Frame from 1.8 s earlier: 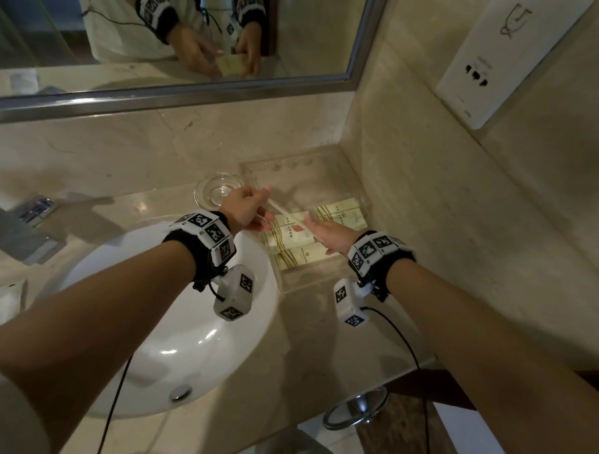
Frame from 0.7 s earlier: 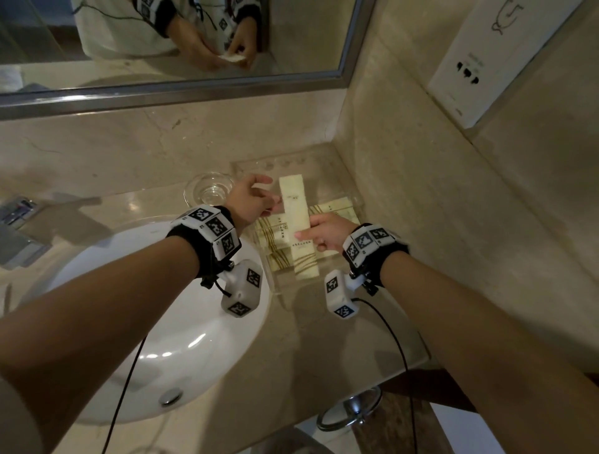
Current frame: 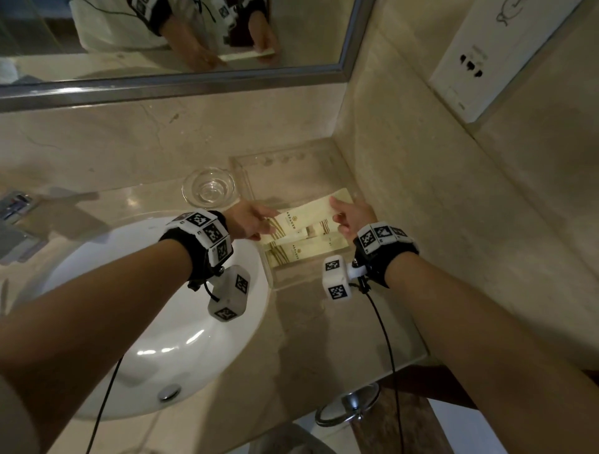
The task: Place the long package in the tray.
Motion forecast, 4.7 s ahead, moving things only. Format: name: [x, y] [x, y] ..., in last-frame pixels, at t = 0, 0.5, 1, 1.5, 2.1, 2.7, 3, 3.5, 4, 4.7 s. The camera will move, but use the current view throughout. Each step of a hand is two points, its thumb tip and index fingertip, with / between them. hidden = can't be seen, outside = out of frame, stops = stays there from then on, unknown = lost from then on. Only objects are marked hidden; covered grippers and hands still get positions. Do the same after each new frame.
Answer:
long yellow package: [307, 215] [305, 234] [304, 250] stops
long white package: outside outside outside outside outside outside outside outside outside [184, 244]
long white package: hidden hidden hidden outside outside outside outside outside outside [173, 216]
left hand: [275, 232]/[283, 219] [265, 217]/[271, 218] [245, 216]/[252, 217] [126, 227]/[128, 233] outside outside outside outside outside [177, 214]/[177, 206]

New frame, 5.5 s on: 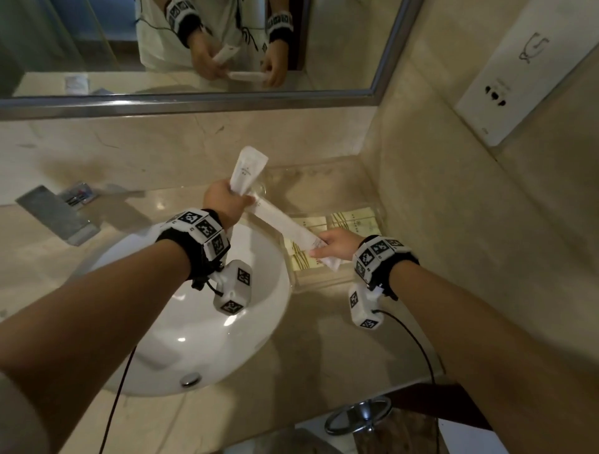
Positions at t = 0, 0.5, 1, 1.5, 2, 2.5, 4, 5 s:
long white package: [294, 231] [330, 236] [352, 264] [336, 273] [336, 273] [336, 273] [336, 273] hidden
long white package: [238, 187] [257, 225] [273, 222] [277, 229] [286, 228] [292, 229] [308, 215] [342, 266]
left hand: [256, 196]/[246, 187] [277, 232]/[275, 230] [292, 223]/[284, 227] [295, 221]/[290, 229] [304, 210]/[303, 227] [297, 245]/[296, 248] [295, 237]/[296, 232] [317, 264]/[316, 267]
right hand: [306, 253]/[308, 251] [365, 233]/[364, 228] [372, 264]/[376, 268] [378, 255]/[383, 252] [316, 212]/[316, 220] [322, 200]/[320, 202] [312, 215]/[313, 213] [381, 251]/[384, 249]

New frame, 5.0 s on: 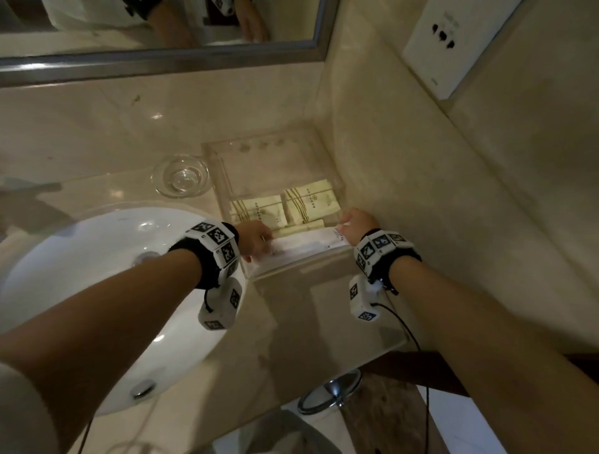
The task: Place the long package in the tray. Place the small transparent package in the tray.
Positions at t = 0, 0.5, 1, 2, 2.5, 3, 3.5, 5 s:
long white package: [299, 246] [294, 253] [272, 265] stops
small transparent package with red nail file: hidden hidden hidden outside outside outside outside [265, 246]
translucent razor kit package: hidden hidden hidden outside outside outside outside [193, 236]
left hand: [271, 248]/[270, 251] [265, 251]/[266, 252] [229, 237]/[237, 236] outside outside outside outside [189, 229]/[193, 222]
right hand: [340, 226]/[343, 223] [337, 236]/[337, 231] [300, 212]/[300, 217] outside outside outside outside [281, 226]/[273, 230]

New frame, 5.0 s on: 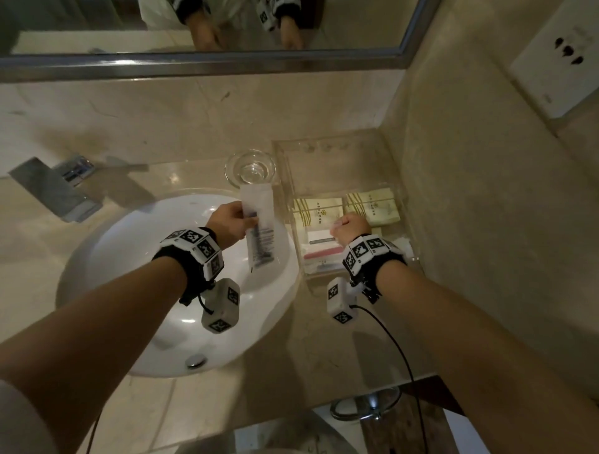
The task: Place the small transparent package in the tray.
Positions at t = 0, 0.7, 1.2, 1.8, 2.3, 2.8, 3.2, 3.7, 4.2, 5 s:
translucent razor kit package: [259, 227] [276, 205] [299, 197] [324, 207] [322, 206] [327, 211] [336, 214] [341, 224] [337, 222] [342, 205]
left hand: [256, 220]/[259, 214] [272, 193]/[276, 185] [290, 180]/[286, 195] [291, 211]/[300, 204] [290, 205]/[297, 170] [310, 204]/[321, 177] [310, 202]/[319, 183] [324, 208]/[330, 204] [319, 205]/[326, 205] [325, 207]/[325, 203]
right hand: [339, 229]/[332, 232] [310, 208]/[311, 207] [309, 233]/[309, 227] [342, 220]/[352, 194] [347, 209]/[351, 205] [331, 224]/[328, 213] [338, 225]/[333, 219] [343, 229]/[338, 220] [349, 242]/[350, 238] [353, 232]/[346, 221]

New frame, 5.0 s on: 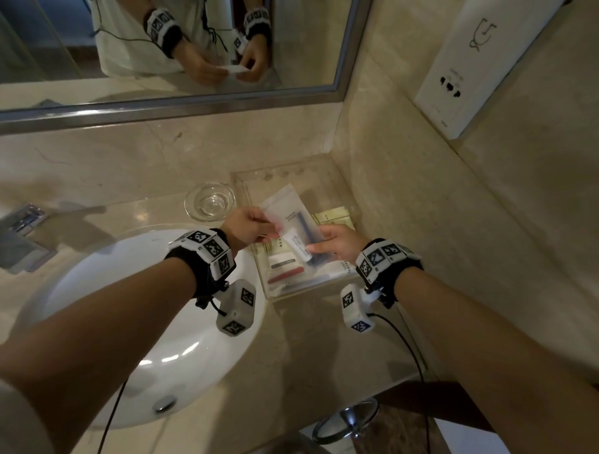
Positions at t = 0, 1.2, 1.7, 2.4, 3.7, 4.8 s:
translucent razor kit package: [296, 227] [307, 238] [312, 251] [309, 246] [323, 255] [303, 256]
left hand: [280, 230]/[279, 228] [293, 219]/[291, 223] [292, 227]/[292, 222] [277, 234]/[280, 228] [280, 254]/[278, 249] [264, 244]/[270, 243]
right hand: [309, 252]/[303, 242] [307, 242]/[303, 238] [310, 253]/[304, 253] [330, 259]/[326, 252] [344, 247]/[357, 229] [309, 239]/[299, 232]

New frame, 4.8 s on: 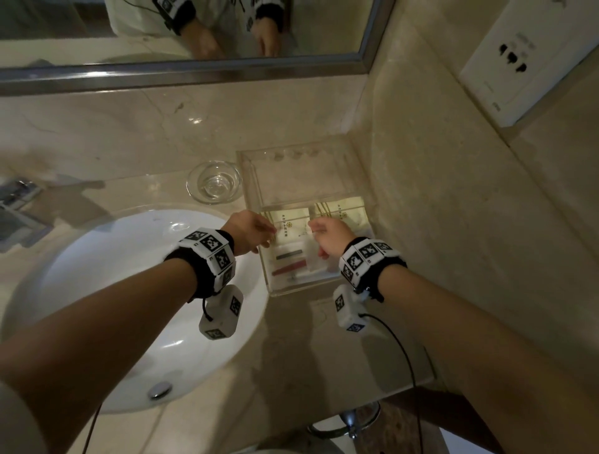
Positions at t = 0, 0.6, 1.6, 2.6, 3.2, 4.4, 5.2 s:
translucent razor kit package: [314, 247] [314, 247] [336, 252] [341, 252] [341, 252] [322, 251] [314, 252]
left hand: [269, 233]/[275, 232] [264, 234]/[271, 232] [317, 231]/[320, 225] [335, 236]/[338, 231] [327, 236]/[333, 234] [286, 247]/[290, 243] [265, 234]/[273, 232]
right hand: [318, 230]/[308, 221] [305, 233]/[295, 234] [354, 230]/[345, 233] [358, 232]/[357, 209] [346, 234]/[342, 210] [325, 264]/[320, 235] [314, 237]/[312, 233]

